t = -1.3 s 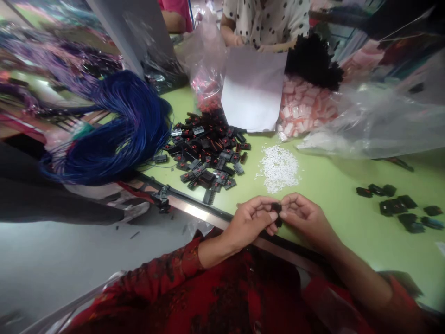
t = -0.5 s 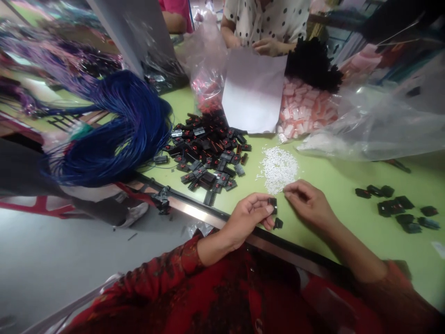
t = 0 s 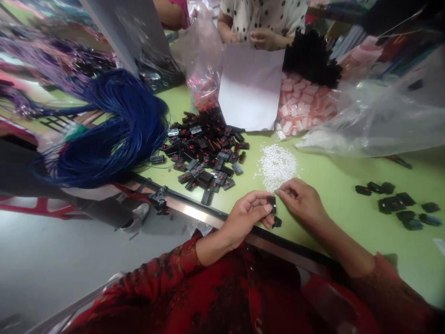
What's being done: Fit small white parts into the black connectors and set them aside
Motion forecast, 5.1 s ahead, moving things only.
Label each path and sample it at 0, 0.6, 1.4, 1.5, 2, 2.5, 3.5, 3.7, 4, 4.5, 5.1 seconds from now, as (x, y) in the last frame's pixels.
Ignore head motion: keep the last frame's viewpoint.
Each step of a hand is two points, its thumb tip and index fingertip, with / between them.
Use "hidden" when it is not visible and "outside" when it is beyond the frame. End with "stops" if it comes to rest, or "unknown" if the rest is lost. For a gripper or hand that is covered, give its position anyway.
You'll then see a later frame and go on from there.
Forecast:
black connector: hidden hidden hidden hidden hidden hidden hidden (230, 181) (251, 192) (260, 194) (255, 191)
left hand: (276, 206)/(272, 198) (278, 206)/(274, 198) (281, 204)/(277, 198) (281, 204)/(277, 198) (282, 205)/(278, 195) (280, 206)/(279, 192) (236, 189)/(239, 177) (231, 185)/(233, 182) (253, 196)/(254, 190) (266, 200)/(264, 190) (256, 190)/(258, 183)
right hand: (279, 191)/(282, 195) (283, 197)/(282, 203) (283, 198)/(281, 203) (283, 198)/(281, 203) (280, 199)/(281, 199) (281, 203)/(283, 208) unknown

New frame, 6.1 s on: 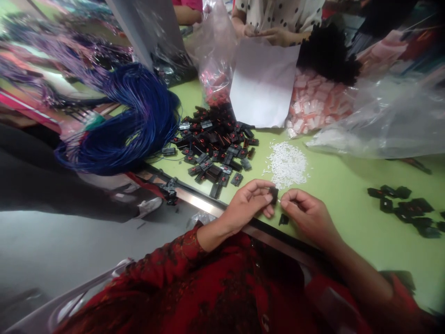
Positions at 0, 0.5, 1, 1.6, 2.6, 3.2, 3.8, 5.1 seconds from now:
black connector: (273, 195) (277, 197) (280, 206) (274, 198) (278, 196) (277, 195) (278, 194) (283, 199)
left hand: (276, 196)/(274, 188) (277, 202)/(277, 191) (281, 209)/(279, 199) (274, 198)/(273, 192) (280, 199)/(277, 194) (281, 197)/(278, 192) (280, 198)/(276, 190) (282, 205)/(279, 194)
right hand: (282, 201)/(284, 207) (281, 203)/(283, 208) (280, 208)/(284, 213) (288, 194)/(289, 196) (283, 196)/(281, 201) (284, 197)/(283, 198) (285, 197)/(286, 199) (285, 203)/(286, 207)

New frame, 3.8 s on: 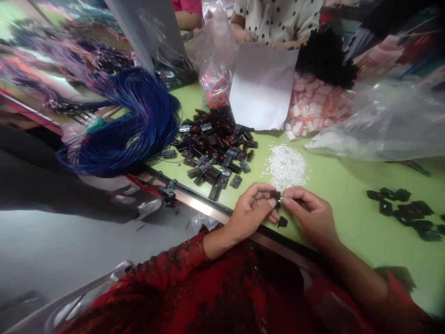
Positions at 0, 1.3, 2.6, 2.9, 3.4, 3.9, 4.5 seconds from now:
black connector: (275, 197) (280, 202) hidden (376, 196) stops
black connector: (236, 182) (236, 182) (237, 180) (264, 198) (278, 200) (271, 201) (279, 207)
left hand: (279, 200)/(274, 192) (280, 207)/(278, 196) (240, 184)/(239, 180) (262, 200)/(267, 198) (281, 202)/(277, 192) (272, 202)/(276, 192) (280, 212)/(279, 200)

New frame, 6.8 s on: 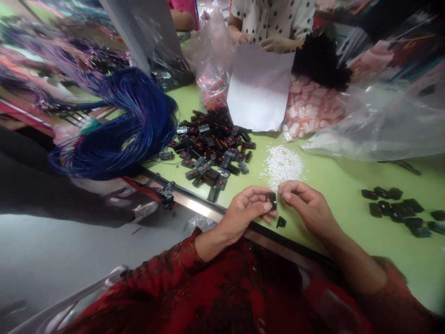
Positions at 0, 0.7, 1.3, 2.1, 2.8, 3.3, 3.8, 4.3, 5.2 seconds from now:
black connector: (271, 199) (275, 200) (275, 201) (276, 202) (275, 198) (278, 201) (278, 202) (279, 205) (279, 206)
left hand: (274, 204)/(270, 194) (278, 204)/(273, 195) (278, 204)/(273, 194) (280, 208)/(275, 196) (277, 204)/(273, 192) (279, 206)/(274, 194) (280, 209)/(274, 195) (281, 213)/(276, 198) (281, 214)/(276, 200)
right hand: (283, 193)/(285, 197) (282, 195)/(288, 183) (281, 196)/(290, 185) (285, 198)/(293, 187) (284, 198)/(281, 202) (289, 199)/(286, 202) (286, 201)/(284, 204) (282, 203)/(283, 206) (282, 207)/(285, 211)

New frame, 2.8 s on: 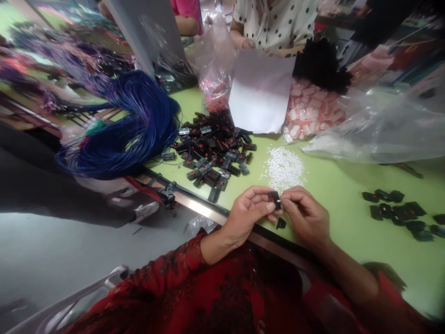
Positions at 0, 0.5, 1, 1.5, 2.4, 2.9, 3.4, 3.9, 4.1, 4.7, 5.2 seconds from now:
black connector: (274, 199) (277, 202) (277, 202) (278, 206) (279, 206) (280, 208) (281, 207) (382, 211) stops
black connector: hidden hidden hidden hidden hidden hidden hidden hidden (250, 183) (265, 191) (272, 199)
left hand: (277, 205)/(273, 194) (279, 208)/(274, 195) (280, 210)/(274, 196) (281, 214)/(276, 200) (281, 215)/(276, 202) (283, 217)/(277, 203) (284, 217)/(279, 202) (245, 174)/(247, 167) (254, 185)/(254, 182) (270, 195)/(271, 186) (275, 201)/(276, 192)
right hand: (284, 199)/(281, 203) (289, 201)/(286, 204) (286, 203)/(284, 206) (282, 205)/(283, 207) (282, 208)/(284, 213) (283, 209)/(284, 213) (280, 210)/(283, 207) (362, 202)/(365, 201) (317, 203)/(315, 203) (276, 194)/(278, 200) (287, 196)/(286, 201)

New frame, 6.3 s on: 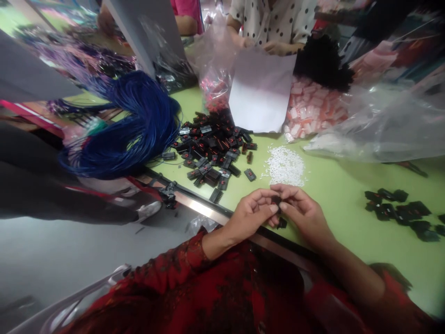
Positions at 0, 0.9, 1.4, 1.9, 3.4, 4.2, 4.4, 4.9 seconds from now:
black connector: (276, 201) (270, 198) (275, 200) (277, 200) (281, 203) (366, 185) stops
black connector: (250, 174) (250, 174) (250, 174) (250, 174) (250, 174) (260, 181) (267, 190) (271, 196)
left hand: (282, 208)/(280, 199) (275, 202)/(273, 193) (276, 209)/(277, 195) (280, 209)/(280, 195) (283, 214)/(285, 199) (260, 187)/(261, 181) (273, 199)/(272, 183) (274, 196)/(275, 190)
right hand: (279, 204)/(282, 201) (282, 201)/(283, 206) (281, 204)/(283, 210) (280, 203)/(285, 209) (281, 208)/(283, 209) (293, 196)/(289, 198) (287, 191)/(285, 196) (285, 196)/(284, 202)

